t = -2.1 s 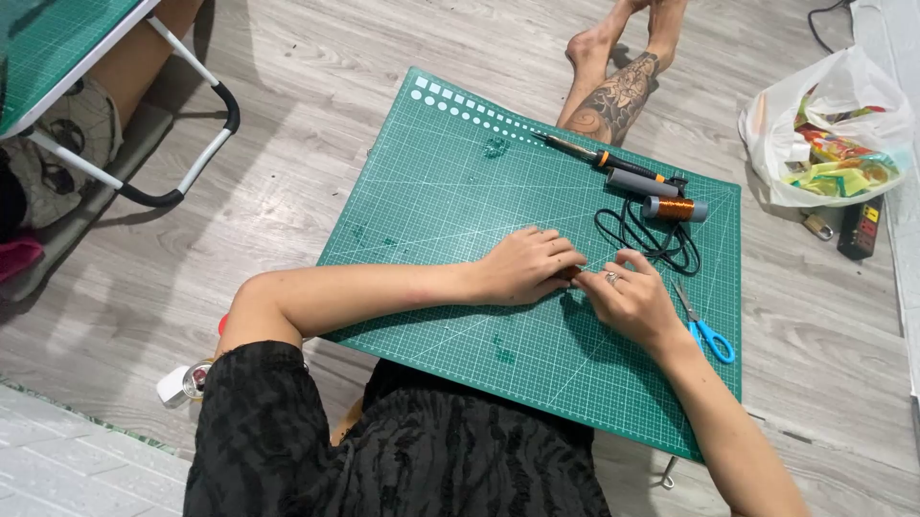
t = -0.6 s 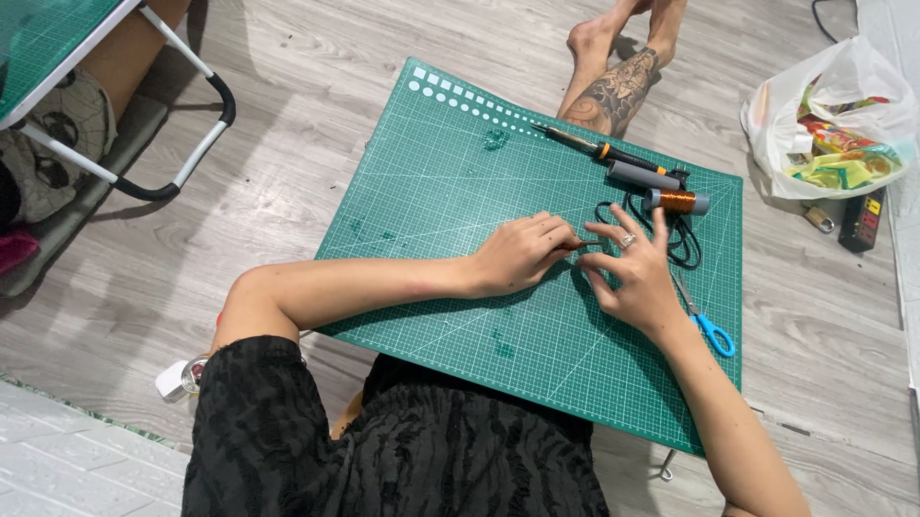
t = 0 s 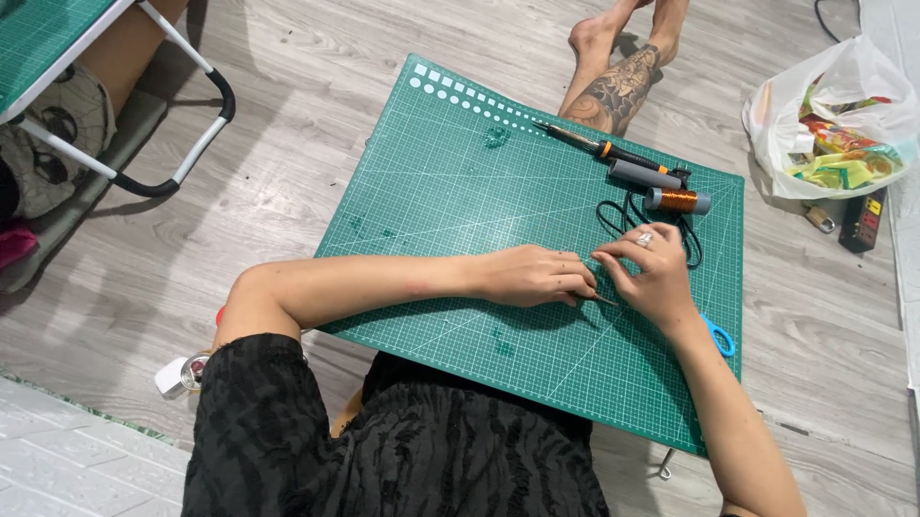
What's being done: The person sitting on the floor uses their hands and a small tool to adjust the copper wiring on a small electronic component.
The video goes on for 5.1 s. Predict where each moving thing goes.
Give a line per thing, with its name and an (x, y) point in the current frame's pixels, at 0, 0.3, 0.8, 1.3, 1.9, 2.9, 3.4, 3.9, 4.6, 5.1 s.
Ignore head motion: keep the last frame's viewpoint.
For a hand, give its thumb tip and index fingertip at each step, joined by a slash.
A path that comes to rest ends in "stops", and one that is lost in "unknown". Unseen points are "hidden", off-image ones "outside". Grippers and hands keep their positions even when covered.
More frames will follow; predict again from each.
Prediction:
copper-wound motor rotor: (568, 286) (567, 280) (565, 272) (555, 236) (560, 286) (571, 274) (574, 268) (575, 264) (565, 270) (575, 261)
left hand: (580, 303)/(586, 291) (576, 290)/(576, 274) (579, 285)/(583, 261) (574, 241)/(575, 236) (571, 303)/(598, 278) (578, 282)/(612, 260) (576, 270)/(614, 270) (572, 256)/(602, 253) (575, 281)/(601, 284) (584, 277)/(600, 272)
right hand: (596, 254)/(600, 253) (606, 251)/(621, 263) (600, 256)/(620, 272) (597, 254)/(594, 256) (602, 251)/(593, 252) (604, 264)/(605, 268) (601, 272)/(599, 259) (594, 279)/(588, 244) (589, 282)/(585, 260) (591, 267)/(587, 253)

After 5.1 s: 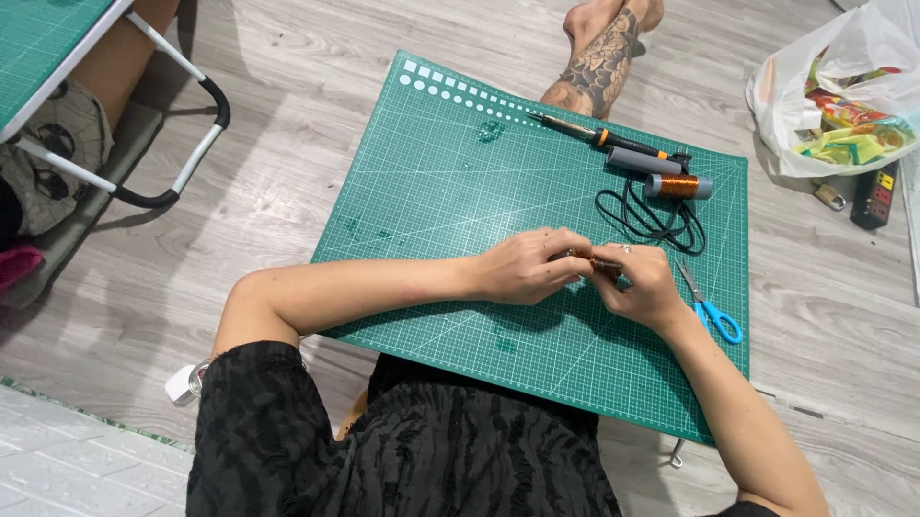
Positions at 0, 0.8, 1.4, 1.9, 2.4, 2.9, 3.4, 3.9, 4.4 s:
copper-wound motor rotor: (569, 257) (570, 255) (567, 254) (567, 251) (562, 264) (555, 276) (550, 313) (545, 320) (534, 330)
left hand: (578, 273)/(595, 267) (581, 263)/(592, 237) (572, 260)/(589, 235) (578, 259)/(593, 231) (581, 277)/(594, 248) (578, 291)/(585, 268) (565, 337)/(570, 320) (536, 342)/(557, 330) (538, 353)/(545, 345)
right hand: (586, 262)/(581, 248) (585, 258)/(589, 241) (584, 261)/(587, 241) (588, 258)/(588, 243) (588, 266)/(583, 265) (571, 270)/(571, 263) (555, 287)/(561, 284) (527, 297)/(539, 287) (540, 302)/(547, 302)

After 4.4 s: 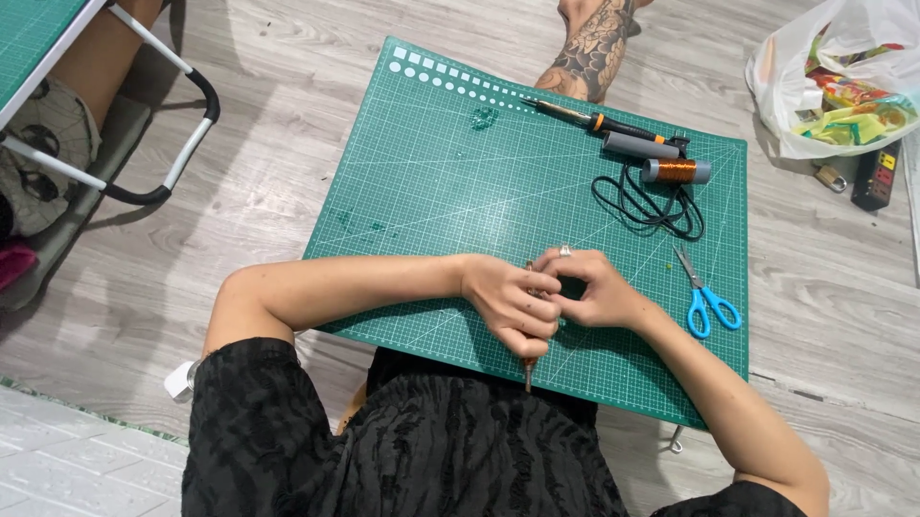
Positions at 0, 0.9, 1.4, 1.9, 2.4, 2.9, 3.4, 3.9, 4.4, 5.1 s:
copper-wound motor rotor: (530, 323) (532, 323) (529, 323) (550, 304) (530, 325) (554, 274) (550, 253) (531, 191) (531, 202) (533, 201)
left hand: (534, 346)/(541, 338) (535, 356)/(545, 337) (533, 353)/(540, 337) (567, 324)/(565, 305) (535, 346)/(541, 342) (580, 281)/(575, 268) (577, 260)/(579, 246) (543, 178)/(549, 189) stops
right hand: (536, 295)/(543, 295) (528, 293)/(519, 253) (532, 300)/(528, 269) (564, 261)/(559, 220) (547, 297)/(537, 260) (624, 217)/(625, 221) (656, 203)/(663, 196) (648, 202)/(649, 237) (656, 200)/(663, 195) (652, 201)/(654, 197)

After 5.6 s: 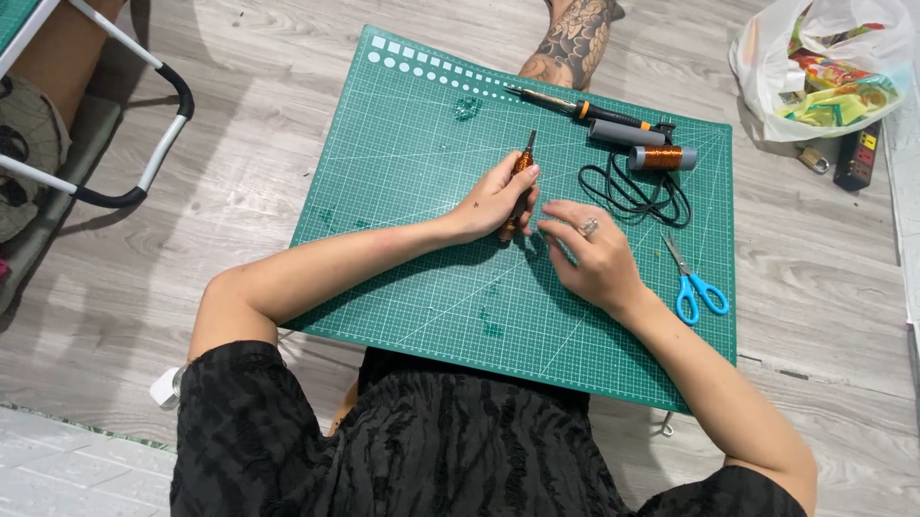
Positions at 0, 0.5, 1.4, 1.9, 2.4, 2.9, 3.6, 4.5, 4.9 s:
copper-wound motor rotor: (519, 194) (518, 197) (511, 190) (513, 196) (510, 195) (503, 183) (508, 190) (512, 194) (515, 197)
left hand: (532, 169)/(536, 181) (531, 168)/(535, 183) (514, 154)/(520, 170) (523, 159)/(528, 178) (520, 158)/(523, 177) (497, 142)/(505, 158) (511, 153)/(516, 165) (520, 158)/(525, 170) (524, 160)/(527, 174)
right hand: (551, 232)/(536, 221) (546, 227)/(536, 227) (546, 259)/(529, 262) (590, 215)/(585, 227) (541, 228)/(534, 225) (526, 254)/(516, 260) (573, 241)/(556, 249) (630, 203)/(613, 207) (626, 207)/(642, 222)

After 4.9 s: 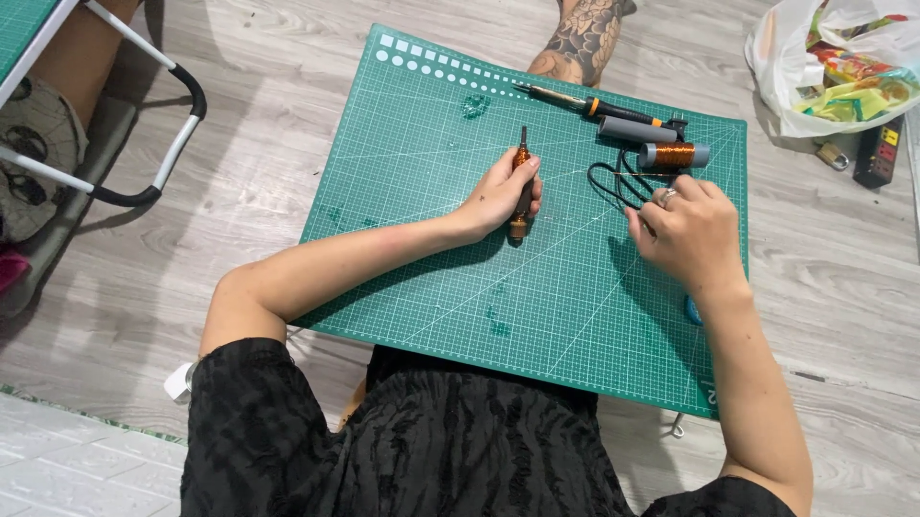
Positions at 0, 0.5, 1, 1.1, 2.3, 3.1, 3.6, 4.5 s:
right hand: (635, 204)/(652, 219) (628, 200)/(639, 202) (554, 226)/(547, 216) (554, 223)/(548, 222) (609, 216)/(580, 210) (628, 213)/(601, 213) (588, 238)/(568, 243) (567, 229)/(554, 204)

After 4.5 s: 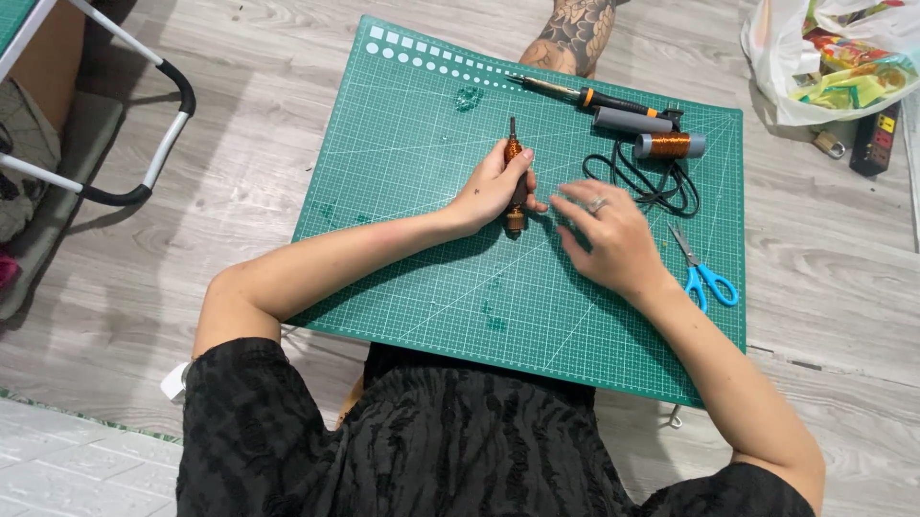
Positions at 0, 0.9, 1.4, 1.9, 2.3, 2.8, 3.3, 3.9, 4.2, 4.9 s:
copper-wound motor rotor: (516, 187) (514, 192) (517, 181) (521, 193) (522, 192) (510, 180) (502, 169) (509, 173) (505, 170) (511, 178)
left hand: (527, 150)/(528, 162) (527, 162)/(528, 174) (521, 148)/(526, 162) (532, 161)/(531, 176) (532, 161)/(532, 176) (502, 144)/(516, 160) (491, 130)/(496, 143) (510, 131)/(516, 146) (503, 130)/(509, 146) (507, 139)/(512, 152)
right hand: (564, 223)/(550, 198) (570, 237)/(549, 220) (546, 282)/(509, 254) (627, 238)/(604, 228) (637, 234)/(606, 229) (618, 268)/(587, 255) (546, 289)/(551, 306) (686, 186)/(668, 202) (610, 233)/(586, 186) (539, 257)/(510, 255)

